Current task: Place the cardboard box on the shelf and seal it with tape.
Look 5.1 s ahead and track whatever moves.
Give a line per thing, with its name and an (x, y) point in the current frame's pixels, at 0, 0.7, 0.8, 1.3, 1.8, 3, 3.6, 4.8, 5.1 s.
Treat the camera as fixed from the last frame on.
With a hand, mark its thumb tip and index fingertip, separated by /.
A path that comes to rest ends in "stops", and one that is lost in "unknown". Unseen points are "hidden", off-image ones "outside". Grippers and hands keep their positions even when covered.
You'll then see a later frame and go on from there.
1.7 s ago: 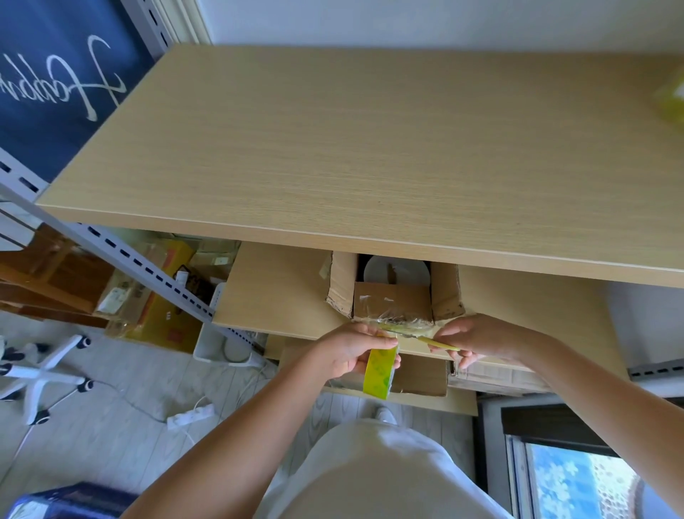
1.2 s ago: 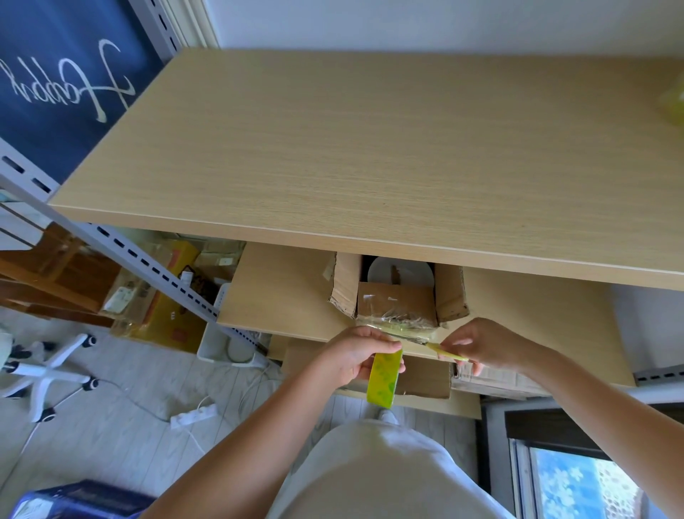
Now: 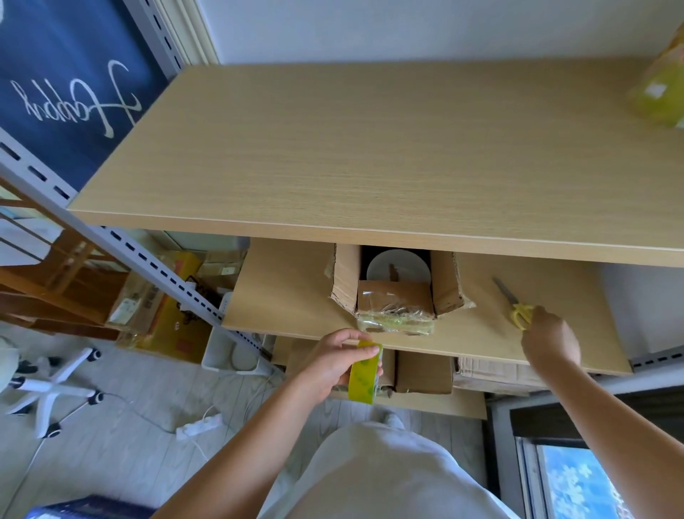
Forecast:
yellow-green tape roll: (364, 373) (361, 386) (359, 384) (366, 365) (413, 377) (407, 367) (405, 374) (404, 368) (413, 366)
left hand: (380, 353)/(374, 343) (373, 376)/(373, 354) (371, 373)/(375, 350) (366, 353)/(366, 333) (384, 310)/(387, 309) (350, 305)/(363, 306) (376, 317)/(366, 282) (378, 300)/(372, 295) (383, 318)/(394, 317)
right hand: (541, 332)/(533, 326) (375, 349)/(376, 353) (376, 346)/(376, 351) (383, 343)/(381, 344) (420, 357)/(420, 361) (414, 348)/(412, 353) (410, 355)/(409, 358) (407, 348)/(407, 349) (418, 356)/(418, 358)

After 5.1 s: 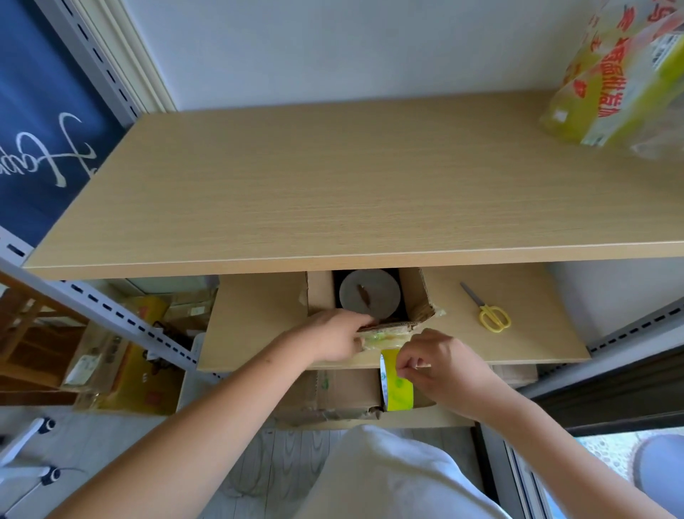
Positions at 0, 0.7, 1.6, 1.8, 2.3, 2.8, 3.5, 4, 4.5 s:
yellow-green tape roll: (397, 380) (392, 388) (355, 378) (350, 381) (344, 387) (351, 384) (358, 388) (354, 392) (353, 393)
left hand: (362, 338)/(373, 335) (343, 347)/(352, 347) (361, 348)/(366, 377) (355, 350)/(361, 372) (352, 368)/(359, 377) (357, 370)/(366, 379) (363, 364)/(353, 358) (362, 370)/(359, 361) (361, 369)/(360, 361)
right hand: (400, 370)/(400, 372) (393, 383)/(395, 386) (363, 317)/(360, 321) (367, 321)/(358, 320) (353, 339)/(356, 304) (360, 343)/(366, 344) (450, 306)/(438, 309) (488, 318)/(493, 332) (503, 327)/(513, 332)

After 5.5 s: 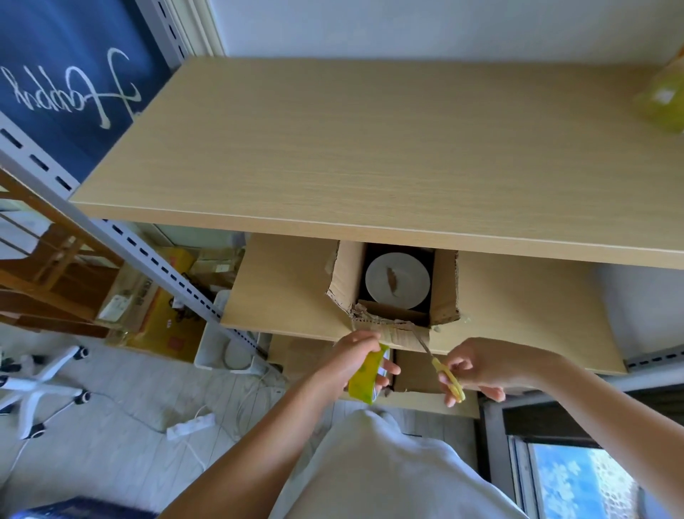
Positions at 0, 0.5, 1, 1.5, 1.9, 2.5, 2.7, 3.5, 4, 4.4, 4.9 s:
brown cardboard box: (394, 293) (394, 293) (394, 293) (394, 293) (394, 293) (391, 290) (392, 286) (364, 302) (364, 302) (391, 292) (398, 301)
yellow-green tape roll: (368, 373) (367, 373) (366, 375) (346, 381) (362, 367) (343, 364) (339, 359) (262, 296) (271, 263) stops
yellow-handled scissors: (439, 367) (432, 356) (413, 346) (448, 375) (528, 320) (509, 318) stops
left hand: (377, 349)/(383, 339) (375, 348)/(381, 344) (373, 350)/(378, 347) (356, 361)/(362, 354) (369, 347)/(378, 337) (351, 352)/(359, 340) (344, 345)/(355, 332) (273, 248)/(277, 235) (261, 227)/(268, 217) (307, 323)/(311, 318) (365, 328)/(357, 347)
right hand: (444, 382)/(444, 389) (420, 354)/(437, 379) (402, 345)/(418, 365) (448, 393)/(445, 383) (530, 327)/(541, 342) (378, 311)/(379, 305) (374, 309)/(383, 310) (259, 204)/(264, 201) (285, 152)/(299, 64) (378, 316)/(373, 300) (390, 338)/(395, 328)

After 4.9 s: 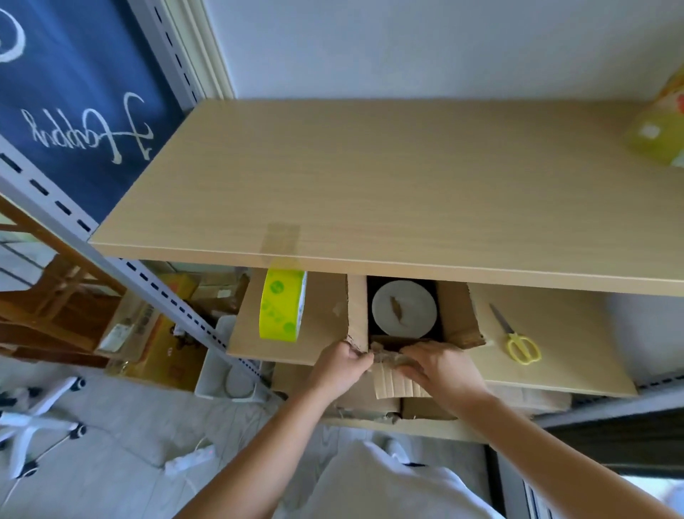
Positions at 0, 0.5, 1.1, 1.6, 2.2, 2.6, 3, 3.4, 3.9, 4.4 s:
brown cardboard box: (404, 326) (401, 325) (401, 332) (401, 332) (400, 351) (402, 347) (413, 338) (410, 338) stops
left hand: (372, 355)/(365, 375) (375, 368)/(372, 375) (244, 317)/(258, 307) (351, 321)/(341, 329) (405, 410)/(405, 412) (335, 340)/(317, 334) (385, 347)/(349, 307) (345, 318)/(337, 332) (396, 366)/(376, 318) (349, 318)/(321, 280)
right hand: (397, 365)/(402, 354) (384, 344)/(386, 351) (373, 286)/(362, 278) (454, 324)/(495, 304) (434, 350)/(440, 345) (413, 379)/(451, 343) (397, 351)/(462, 318) (439, 343)/(458, 299) (412, 360)/(460, 305) (455, 309)/(473, 286)

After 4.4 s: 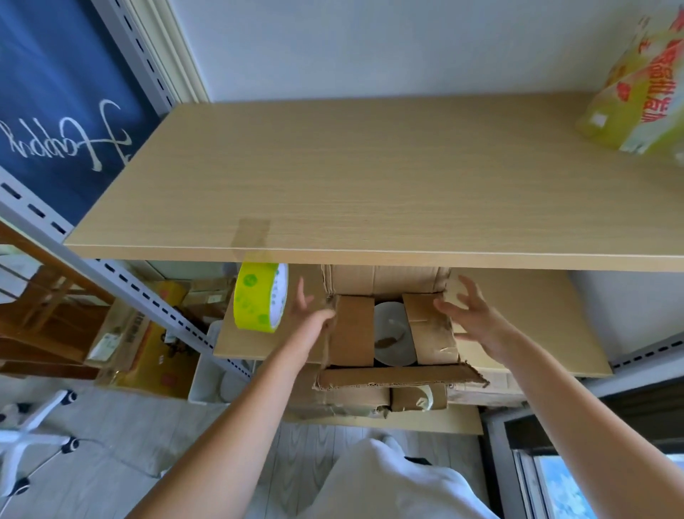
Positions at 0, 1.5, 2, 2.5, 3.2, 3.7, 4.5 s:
brown cardboard box: (392, 334) (385, 327) (383, 328) (392, 324) (383, 318) stops
left hand: (332, 313)/(304, 278) (385, 348)/(348, 307) (390, 347)/(353, 300) (349, 344)/(351, 313) (370, 335)/(340, 342) (372, 343)/(358, 345) (350, 320)/(331, 300)
right hand: (433, 299)/(451, 276) (395, 314)/(415, 281) (395, 329)/(401, 296) (424, 290)/(435, 282) (385, 300)/(426, 275) (366, 293)/(425, 278) (399, 297)/(428, 275)

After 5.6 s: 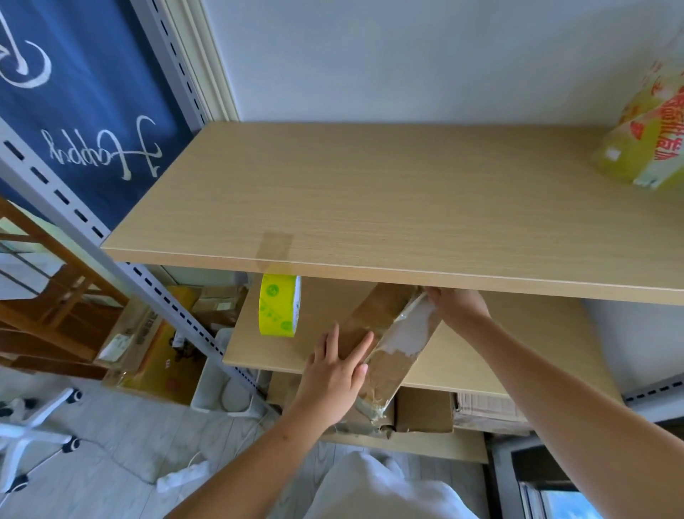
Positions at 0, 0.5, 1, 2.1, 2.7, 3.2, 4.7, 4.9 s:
brown cardboard box: (387, 345) (387, 348) (387, 348) (378, 345) (380, 360) (380, 360) (388, 346) (387, 346)
yellow-green tape roll: (279, 305) (279, 305) (279, 305) (279, 305) (269, 323) (222, 336) (375, 320) (373, 319)
left hand: (363, 362)/(369, 330) (362, 367)/(369, 334) (362, 369)/(370, 338) (320, 317)/(306, 333) (285, 278)/(289, 280) (242, 287)/(273, 261) (393, 318)/(364, 328) (391, 319)/(363, 327)
right hand: (428, 284)/(432, 285) (410, 281)/(414, 277) (409, 298)/(416, 294) (433, 307)/(462, 310) (285, 265)/(280, 313) (263, 228)/(263, 265) (447, 313)/(441, 323) (437, 312)/(448, 340)

